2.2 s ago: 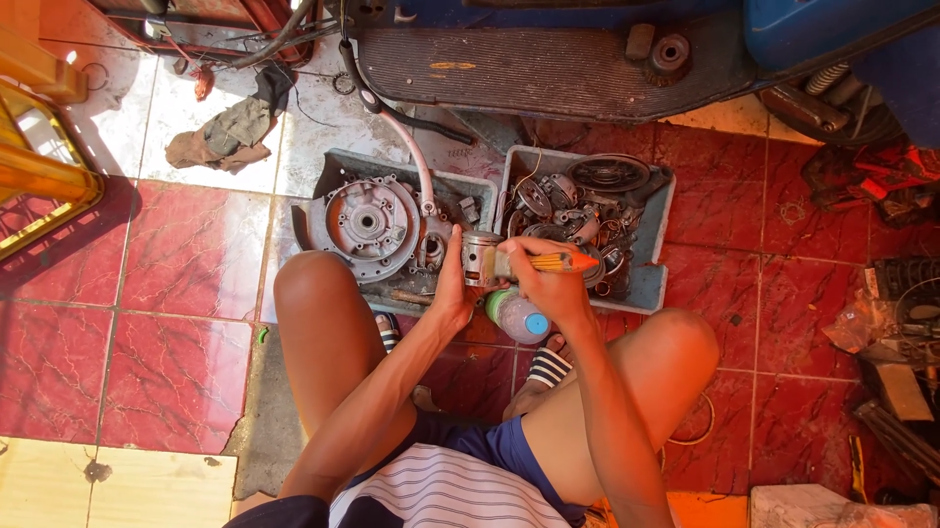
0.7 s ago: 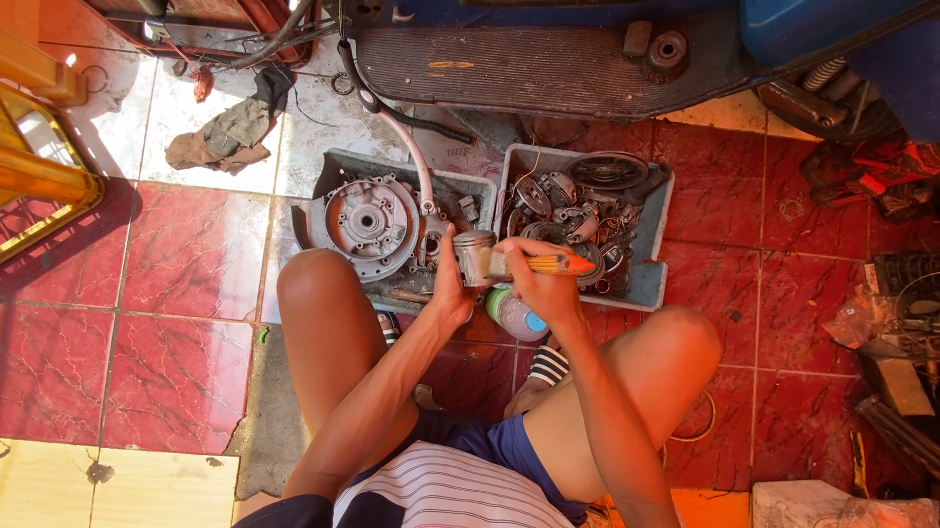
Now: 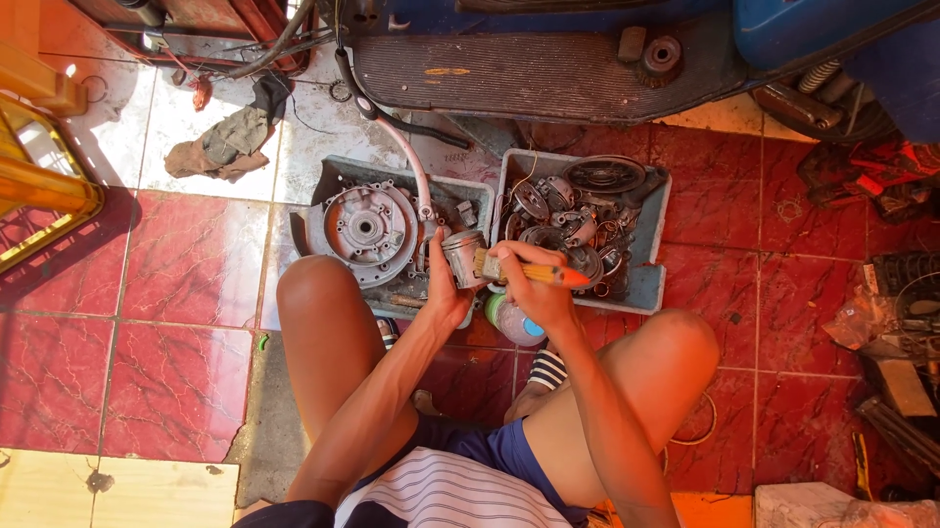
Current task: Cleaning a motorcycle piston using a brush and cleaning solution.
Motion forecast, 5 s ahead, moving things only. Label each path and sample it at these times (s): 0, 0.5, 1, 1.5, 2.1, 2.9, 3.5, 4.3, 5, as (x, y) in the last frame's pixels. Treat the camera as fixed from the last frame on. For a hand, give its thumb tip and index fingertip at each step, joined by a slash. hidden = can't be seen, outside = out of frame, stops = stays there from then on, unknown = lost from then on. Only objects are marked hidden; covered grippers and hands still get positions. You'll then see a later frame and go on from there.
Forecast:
silver metal piston: (466, 258) (466, 258) (472, 260) (477, 267) (474, 266) (467, 263) (460, 262) (453, 259) (447, 255)
orange-handled paintbrush: (530, 271) (519, 272) (542, 258) (528, 265) (514, 273) (550, 253) (533, 277) (526, 270) (522, 270)
left hand: (437, 229)/(470, 238) (432, 228)/(471, 237) (443, 227)/(479, 240) (452, 230)/(479, 242) (448, 230)/(472, 240) (443, 228)/(478, 237) (430, 231)/(465, 233) (420, 237)/(455, 233) (414, 241)/(444, 230)
right hand: (503, 253)/(493, 256) (501, 248)/(490, 248) (521, 235)/(505, 233) (507, 239)/(494, 237) (493, 246)/(479, 244) (533, 234)/(515, 232) (503, 255)/(490, 257) (501, 256)/(489, 257) (498, 250)/(487, 249)

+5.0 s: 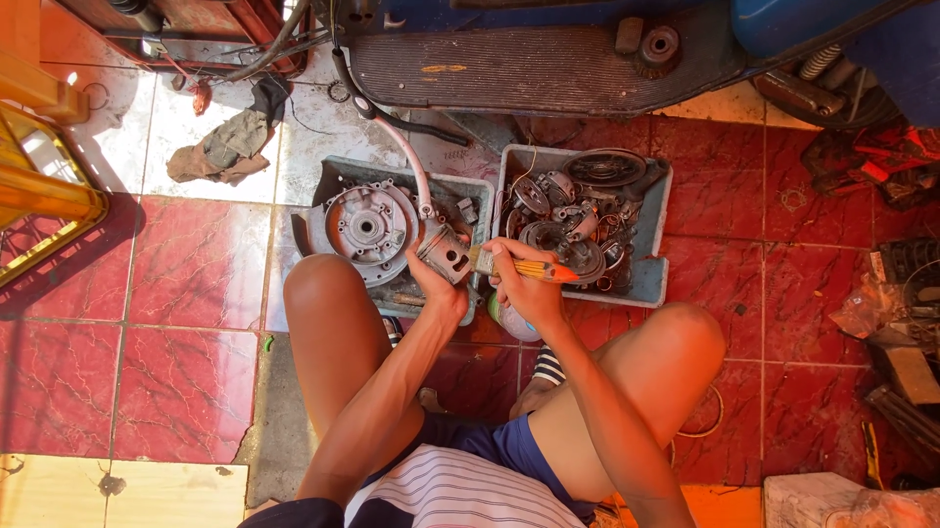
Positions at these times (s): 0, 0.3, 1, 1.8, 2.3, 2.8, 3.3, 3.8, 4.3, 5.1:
silver metal piston: (446, 254) (448, 254) (450, 256) (451, 259) (457, 260) (465, 268) stops
orange-handled paintbrush: (521, 267) (514, 271) (518, 267) (548, 251) (551, 251) (533, 255) (525, 255) stops
left hand: (414, 240)/(443, 228) (414, 241)/(442, 231) (414, 242)/(445, 230) (418, 245)/(449, 232) (430, 247)/(448, 244) (437, 247)/(456, 244) (440, 244)/(459, 248) (444, 243)/(462, 246) (445, 248)/(458, 252) (435, 251)/(452, 253)
right hand: (497, 247)/(486, 246) (496, 247)/(484, 247) (494, 253)/(483, 253) (526, 236)/(511, 236) (528, 233)/(515, 231) (512, 237)/(500, 235) (505, 240)/(494, 238) (505, 242)/(492, 240) (508, 240)/(496, 236) (500, 247)/(488, 244)

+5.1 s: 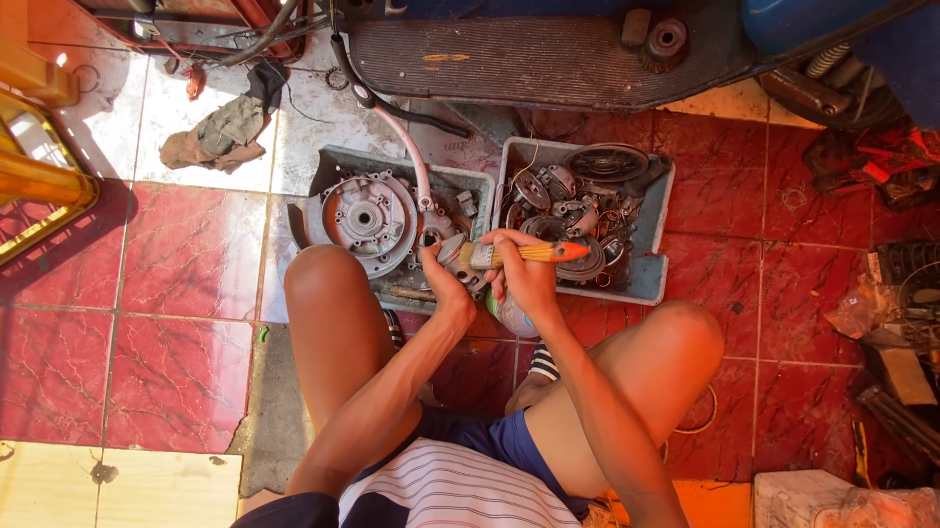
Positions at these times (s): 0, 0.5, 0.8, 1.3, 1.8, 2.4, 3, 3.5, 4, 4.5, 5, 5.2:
silver metal piston: (463, 263) (450, 256) (453, 255) (465, 255) (480, 254) (486, 263) (483, 261) (469, 255) (469, 255) (471, 261) (478, 266) (479, 265)
orange-handled paintbrush: (523, 254) (532, 256) (530, 270) (553, 258) (570, 257) (552, 268) (545, 261) (534, 269) (518, 280) (542, 261) (542, 259) (527, 273)
left hand: (432, 243)/(449, 244) (418, 232)/(447, 233) (421, 232)/(451, 232) (436, 230)/(467, 228) (454, 226)/(490, 230) (462, 224)/(484, 235) (454, 222)/(468, 236) (443, 220)/(469, 229) (439, 223)/(466, 229) (447, 226)/(474, 235) (452, 230)/(474, 239) (454, 229)/(469, 239)
right hand: (499, 239)/(486, 237) (509, 242)/(495, 241) (510, 249)/(496, 250) (534, 243)/(520, 240) (554, 237)/(539, 230) (528, 247)/(514, 244) (524, 241)/(509, 238) (510, 254)/(498, 253) (492, 270)/(480, 270) (515, 247)/(502, 248) (516, 245)/(502, 244) (499, 263)/(487, 264)

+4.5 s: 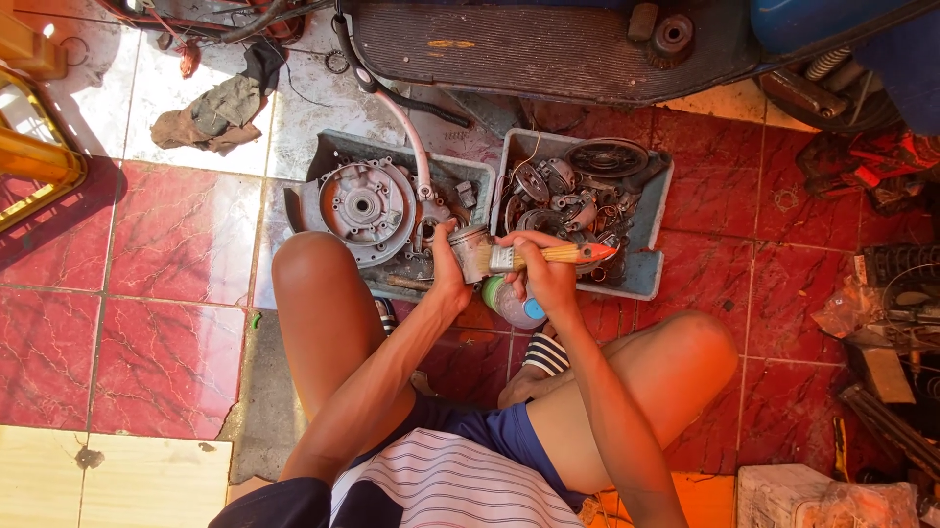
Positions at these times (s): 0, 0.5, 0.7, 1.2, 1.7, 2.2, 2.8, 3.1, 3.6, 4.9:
silver metal piston: (472, 254) (478, 259) (480, 258) (474, 258) (487, 263) (493, 264) (493, 263) (491, 261) (483, 259) (474, 256)
orange-handled paintbrush: (545, 255) (545, 254) (530, 267) (539, 267) (536, 274) (538, 274) (551, 258) (554, 258) (559, 259) (553, 268)
left hand: (449, 218)/(475, 228) (453, 222)/(475, 231) (456, 221)/(470, 232) (453, 218)/(469, 229) (467, 223)/(478, 236) (478, 222)/(488, 233) (478, 223)/(487, 239) (476, 222)/(487, 236) (468, 221)/(479, 235) (461, 215)/(472, 230)
right hand: (518, 240)/(505, 241) (520, 239)/(506, 237) (502, 256)/(490, 256) (510, 254)/(499, 254) (505, 256)/(492, 257) (507, 268)/(492, 265) (524, 250)/(509, 246) (529, 244)/(514, 243) (535, 241)/(520, 240) (524, 251)/(511, 256)

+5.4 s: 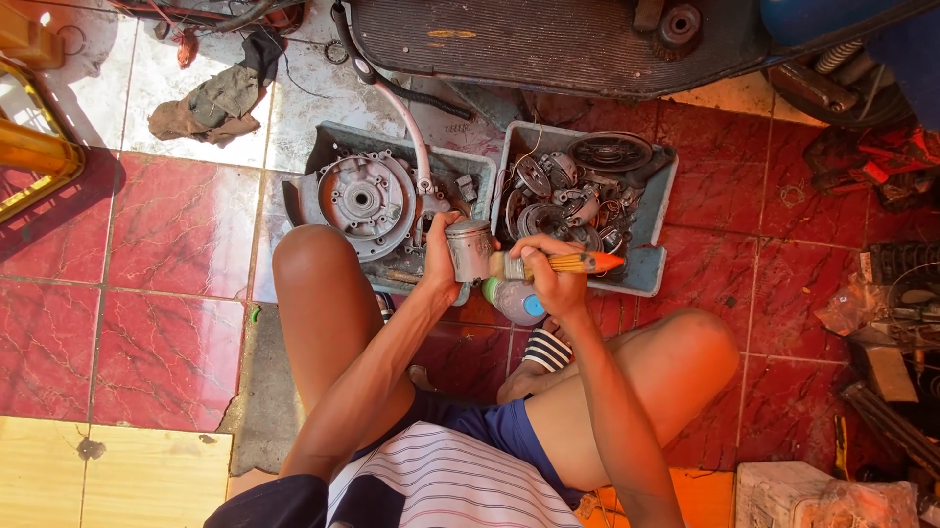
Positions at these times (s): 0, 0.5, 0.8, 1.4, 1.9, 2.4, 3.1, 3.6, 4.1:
orange-handled paintbrush: (554, 264) (568, 266) (561, 273) (558, 269) (568, 250) (546, 264) (533, 280) stops
left hand: (450, 208)/(476, 228) (472, 215)/(484, 231) (471, 216)/(487, 234) (471, 212)/(491, 233) (451, 210)/(473, 222) (457, 213)/(476, 225) (460, 209)/(470, 224) (470, 209)/(473, 223) (474, 211)/(478, 227)
right hand: (525, 248)/(512, 257) (534, 252)/(524, 260) (526, 259)/(516, 269) (525, 258)/(514, 269) (545, 229)/(529, 230) (520, 241)/(504, 235) (510, 252)/(494, 245) (509, 246)/(494, 239) (505, 246)/(490, 238)

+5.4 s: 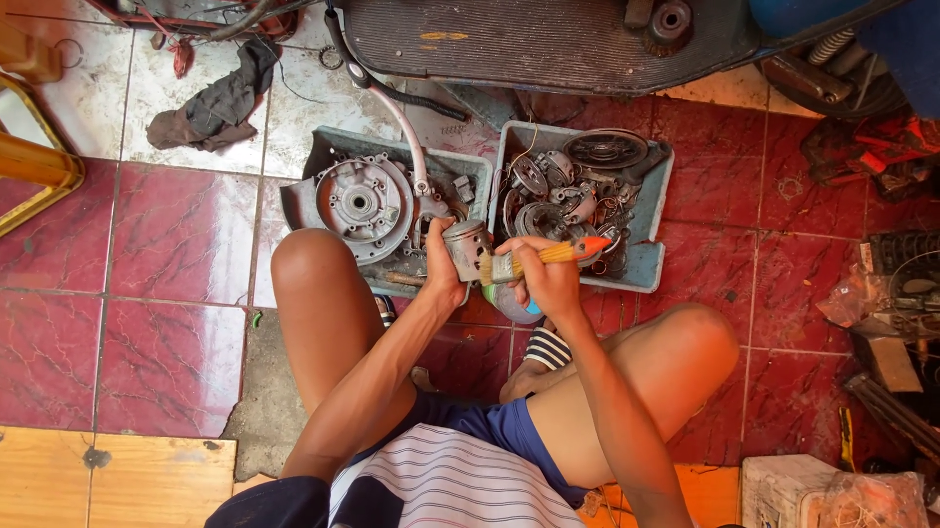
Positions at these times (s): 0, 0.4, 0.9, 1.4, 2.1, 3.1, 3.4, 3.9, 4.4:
orange-handled paintbrush: (543, 258) (542, 269) (562, 255) (561, 250) (539, 258) (541, 261) (550, 254) (556, 256) (566, 249)
left hand: (451, 217)/(470, 225) (448, 221)/(476, 223) (458, 222)/(482, 226) (451, 213)/(487, 229) (464, 214)/(475, 231) (460, 212)/(483, 231) (459, 216)/(491, 229) (463, 216)/(498, 229) (474, 215)/(503, 237)
right hand: (522, 246)/(506, 249) (516, 244)/(502, 247) (538, 229)/(520, 228) (541, 223)/(526, 218) (520, 237)/(505, 234) (515, 254)/(500, 255) (527, 240)/(511, 241) (531, 237)/(514, 235) (541, 232)/(521, 229)

